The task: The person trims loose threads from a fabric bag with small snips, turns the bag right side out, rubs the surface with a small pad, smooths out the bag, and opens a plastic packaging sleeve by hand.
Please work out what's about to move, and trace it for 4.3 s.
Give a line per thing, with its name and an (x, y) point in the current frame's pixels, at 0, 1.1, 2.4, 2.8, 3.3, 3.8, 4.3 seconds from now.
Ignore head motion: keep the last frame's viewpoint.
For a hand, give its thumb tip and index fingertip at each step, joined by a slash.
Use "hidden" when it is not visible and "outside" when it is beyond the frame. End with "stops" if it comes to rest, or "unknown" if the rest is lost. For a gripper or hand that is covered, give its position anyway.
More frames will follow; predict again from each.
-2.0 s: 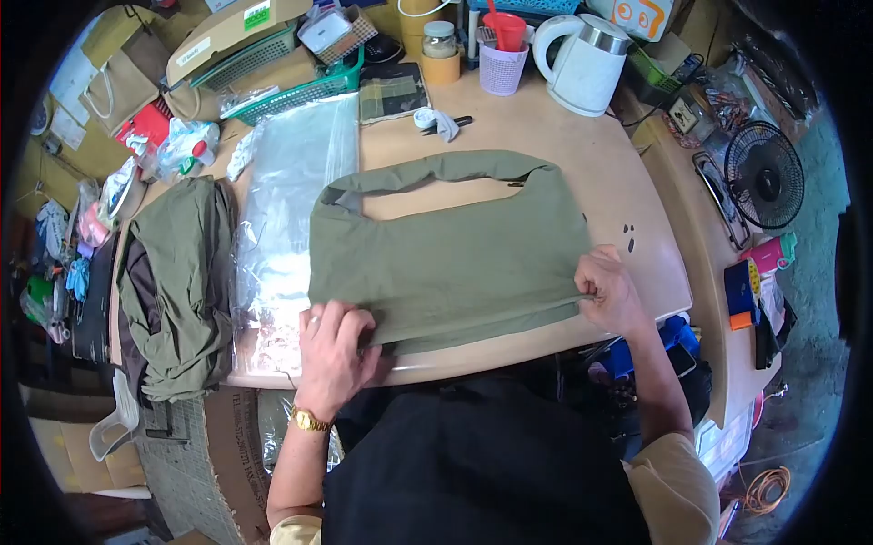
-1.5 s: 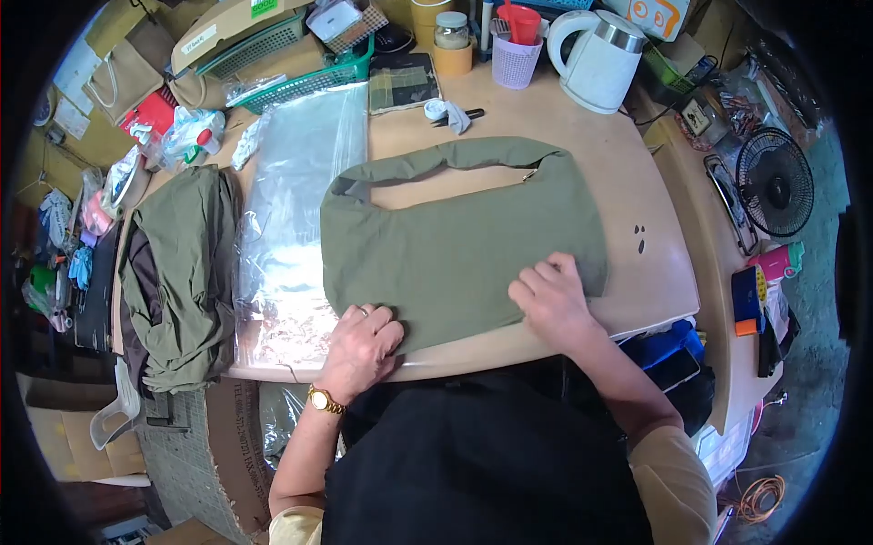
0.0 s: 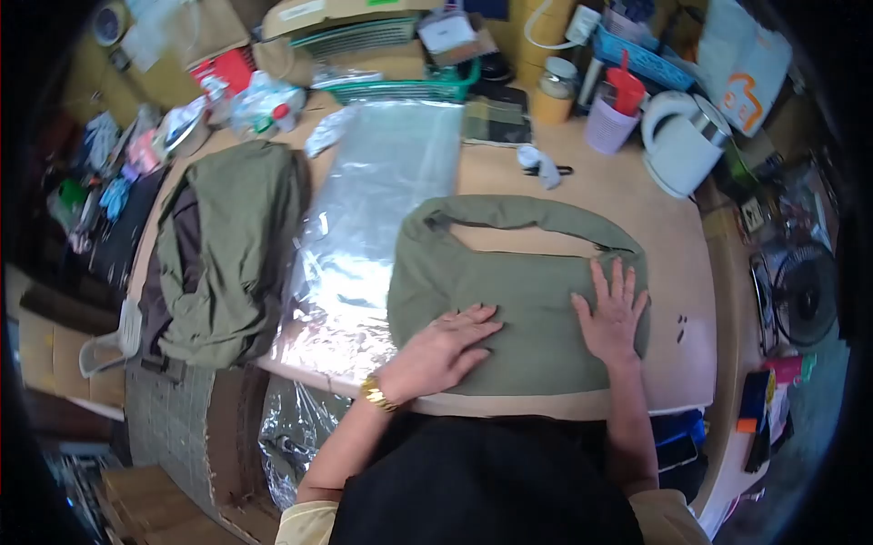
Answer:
olive green fabric shoulder bag: (518, 300) (487, 349) stops
clear plastic packaging sleeve: (371, 238) (361, 234) (359, 239) (359, 237) (349, 246) (350, 249) (350, 253)
left hand: (482, 364)/(498, 321) (353, 260)/(330, 229) (320, 307)/(300, 279) (304, 320)/(299, 313) (296, 350)/(303, 363) (305, 360)/(313, 369) (313, 371)/(319, 384)
right hand: (576, 296)/(598, 258) (333, 340)/(333, 334) (352, 449)/(331, 426) (322, 342)/(309, 304) (315, 325)/(306, 305) (318, 321)/(303, 296) (315, 306)/(306, 258)

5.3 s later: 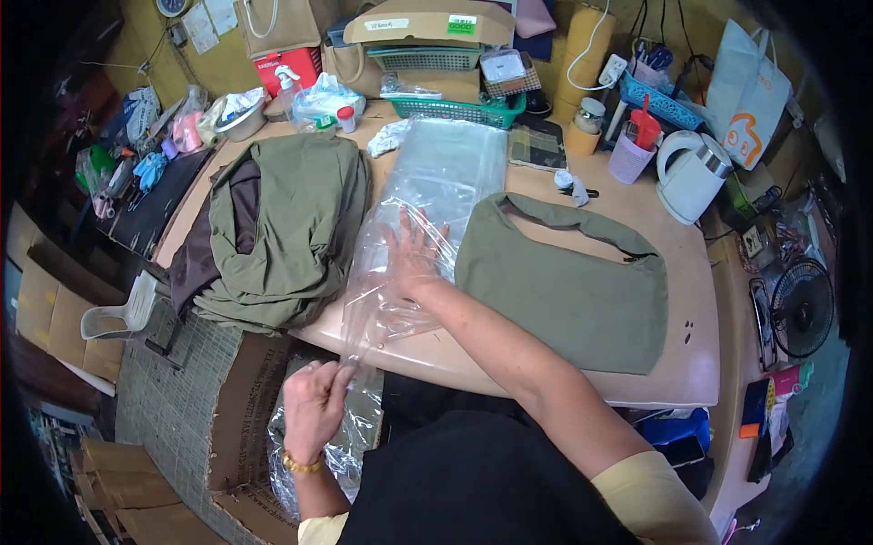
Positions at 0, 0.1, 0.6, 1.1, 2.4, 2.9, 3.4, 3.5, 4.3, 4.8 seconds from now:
clear plastic packaging sleeve: (402, 259) (383, 278) (233, 448) (324, 423) (476, 397) (479, 397) (466, 401) (464, 401) (476, 398) (467, 399)
left hand: (347, 366)/(341, 384) (311, 389)/(310, 409) (122, 523)/(109, 520) (455, 397)/(454, 398) (431, 317)/(410, 289) (322, 382)/(295, 368) (291, 369)/(296, 372) (296, 378)/(294, 382) (328, 350)/(330, 354) (308, 383)/(301, 380)
right hand: (366, 275)/(388, 223) (369, 276)/(389, 223) (360, 276)/(382, 229) (398, 350)/(385, 367) (597, 333)/(584, 335) (592, 335)/(580, 335) stops

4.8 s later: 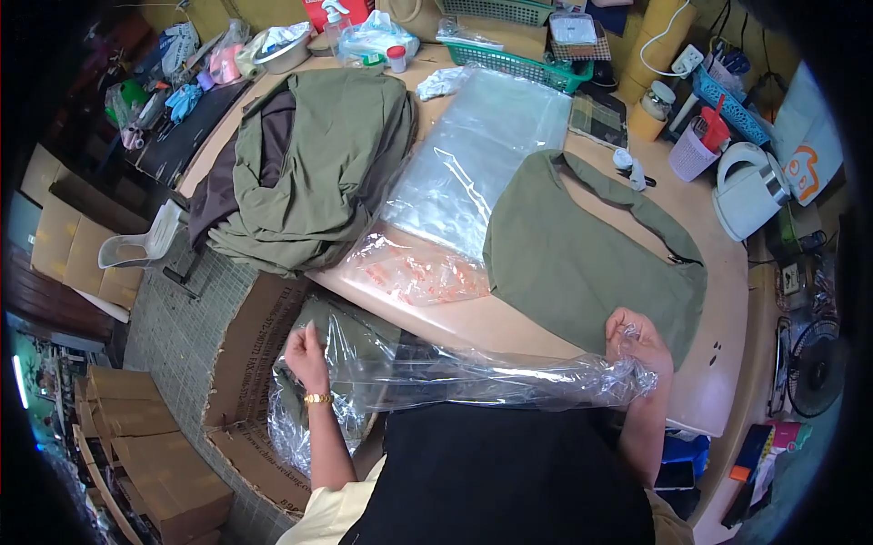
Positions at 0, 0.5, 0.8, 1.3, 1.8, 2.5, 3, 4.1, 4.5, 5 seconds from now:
clear plastic packaging sleeve: (484, 379) (553, 348) (561, 298) (542, 322) (542, 327) (522, 322) (582, 365) (560, 357) (554, 358) (547, 355)
left hand: (318, 329)/(312, 326) (484, 355)/(479, 320) (399, 298)/(407, 258) (444, 374)/(460, 315) (545, 291)/(555, 275) (486, 246)/(458, 223) (569, 335)/(575, 287) (554, 252)/(542, 283) (559, 281)/(554, 286) (544, 291)/(540, 299)
right hand: (629, 339)/(612, 329) (669, 285)/(663, 282) (697, 261)/(689, 262) (645, 270)/(647, 255) (649, 298)/(661, 269) (636, 291)/(647, 281) (585, 292)/(611, 248) (583, 288)/(586, 293) (576, 290)/(579, 299) (574, 297)/(575, 307)

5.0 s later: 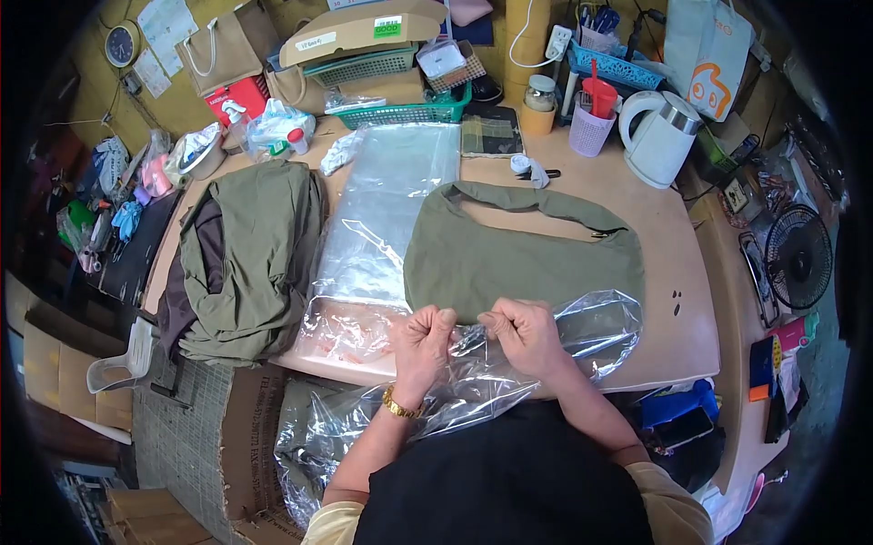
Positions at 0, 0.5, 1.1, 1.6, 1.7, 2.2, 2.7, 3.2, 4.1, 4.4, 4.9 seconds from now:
clear plastic packaging sleeve: (477, 371) (479, 368) (486, 371) (407, 340) (403, 341) (424, 362) (423, 351) (377, 356) (502, 354) (461, 349) (532, 359)
left hand: (457, 316)/(457, 324) (470, 316)/(466, 298) (457, 312)/(454, 318) (284, 226)/(300, 240) (246, 213)/(266, 217) (421, 236)/(410, 268) (444, 244)/(426, 257) (290, 212)/(304, 228) (373, 324)/(387, 317) (332, 258)/(354, 267) (394, 336)/(422, 316)
right hand: (481, 313)/(488, 321) (489, 307)/(494, 314) (488, 332)/(493, 336) (564, 379)/(571, 370) (595, 376)/(599, 371) (476, 387)/(461, 357) (448, 400)/(435, 373) (674, 265)/(654, 249) (696, 321)/(667, 309) (594, 363)/(592, 358) (650, 310)/(638, 310)

